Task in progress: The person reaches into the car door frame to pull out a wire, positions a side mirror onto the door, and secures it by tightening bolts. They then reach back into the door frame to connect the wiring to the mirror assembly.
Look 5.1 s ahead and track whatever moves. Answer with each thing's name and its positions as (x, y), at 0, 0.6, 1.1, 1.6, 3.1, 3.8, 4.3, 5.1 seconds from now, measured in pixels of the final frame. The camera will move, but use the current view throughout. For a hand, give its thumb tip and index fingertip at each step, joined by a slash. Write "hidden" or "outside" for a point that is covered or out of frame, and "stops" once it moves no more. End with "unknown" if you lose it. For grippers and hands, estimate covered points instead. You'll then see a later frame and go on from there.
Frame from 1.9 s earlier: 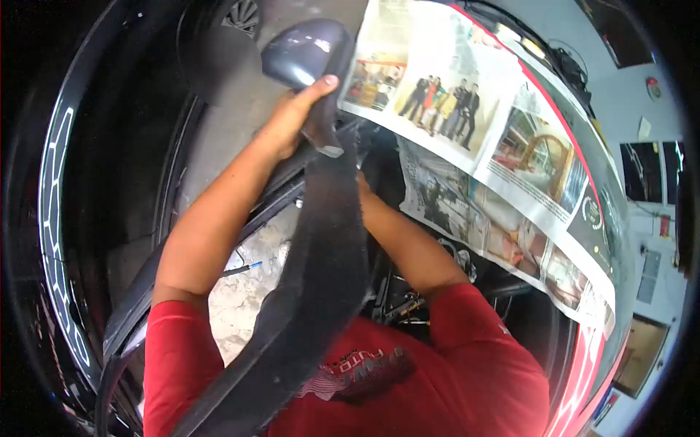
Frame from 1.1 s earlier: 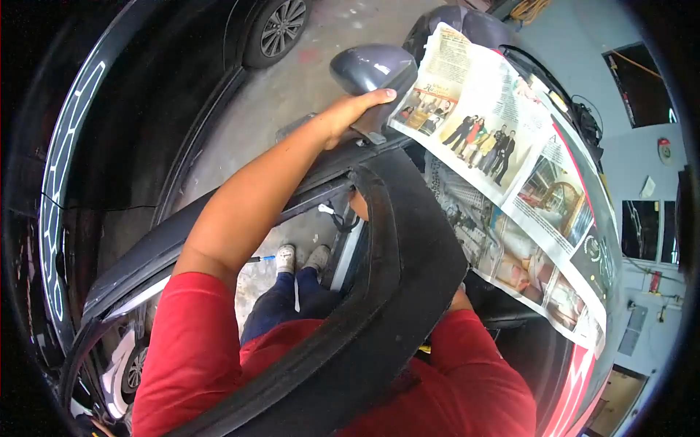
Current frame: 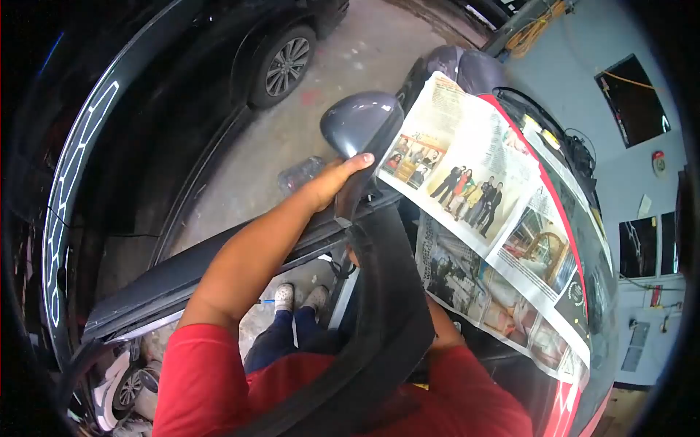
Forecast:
gray car side mirror: (362, 126) (363, 123) (367, 123) (374, 125) (382, 126) (362, 122) (362, 123) (376, 123)
right hand: (346, 227)/(349, 211) (344, 242)/(344, 225) (345, 246)/(344, 234) (340, 243)/(340, 230) (345, 246)/(343, 241) stops

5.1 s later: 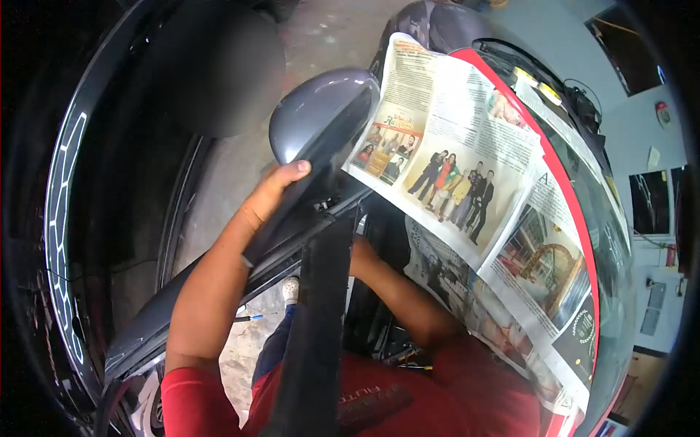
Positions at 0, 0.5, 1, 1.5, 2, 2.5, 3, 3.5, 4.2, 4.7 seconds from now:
gray car side mirror: (323, 118) (336, 121) (340, 123) (343, 127) (329, 135) (309, 124) (266, 130) (257, 143) (264, 139) (282, 136)
left hand: (306, 164)/(323, 165) (304, 170)/(326, 169) (313, 190)/(319, 176) (310, 202)/(321, 181) (297, 219)/(316, 189) (303, 191)/(322, 177) (309, 165)/(307, 158) (296, 187)/(307, 174) (303, 168)/(305, 172) (237, 206)/(248, 176)
right hand: (326, 250)/(326, 245) (323, 252)/(330, 250) (315, 252)/(315, 240) (322, 268)/(320, 246) (356, 257)/(350, 234) (337, 159)/(360, 143) (270, 171)/(300, 126) (313, 166)/(289, 137) (391, 104)/(388, 105) (398, 121)/(399, 117)

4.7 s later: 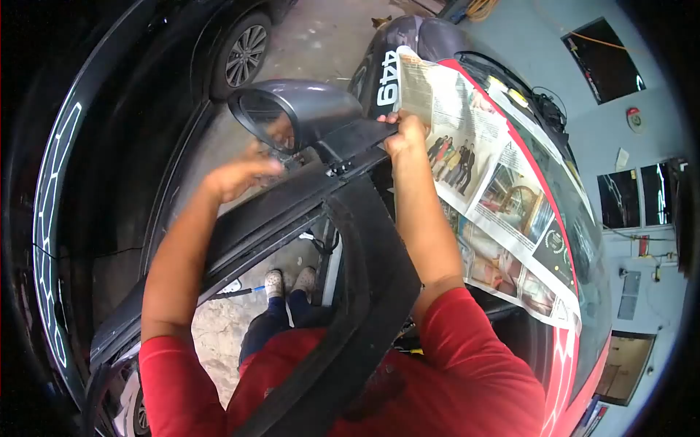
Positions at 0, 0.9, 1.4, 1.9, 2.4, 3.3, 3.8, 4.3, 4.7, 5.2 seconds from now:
gray car side mirror: (303, 117) (300, 131) (304, 128) (317, 127) (322, 126) (324, 129) (315, 129) (308, 127) (312, 124) (300, 130)
newspaper sheet with group photo: (492, 175) (495, 176) (492, 174) (489, 179) (490, 187) (486, 219) (490, 170) stops
left hand: (280, 159)/(278, 144) (253, 96)/(269, 115) (267, 95)/(275, 111) (274, 86)/(284, 104) (275, 85)/(278, 105) (279, 91)/(282, 109) (270, 94)/(276, 104) (272, 95)/(276, 105) (275, 93)/(262, 100) (272, 97)/(258, 93)
right hand: (400, 112)/(400, 109) (395, 127)/(397, 127) (395, 125)/(395, 128) (393, 131)/(392, 133) (404, 132)/(401, 132) (410, 125)/(408, 123) (367, 75)/(351, 83) (359, 88)/(344, 111) (368, 96)/(352, 113) (372, 38)/(346, 56)

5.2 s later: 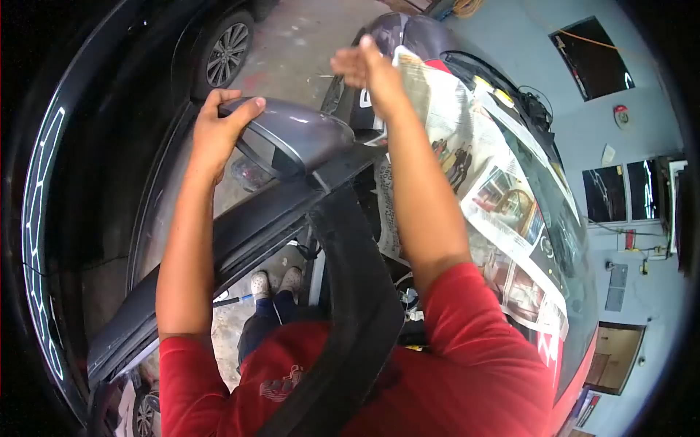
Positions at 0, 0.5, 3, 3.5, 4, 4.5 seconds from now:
gray car side mirror: (290, 135) (310, 132) (348, 146) (345, 141) (342, 136) (342, 128)
newspaper sheet with group photo: (483, 175) (491, 181) hidden hidden (424, 249) (409, 191)
left hand: (260, 101)/(244, 96) (274, 90)/(258, 89) (364, 155)/(371, 147) unknown
right hand: (366, 38)/(337, 56) (386, 74)/(378, 78) unknown

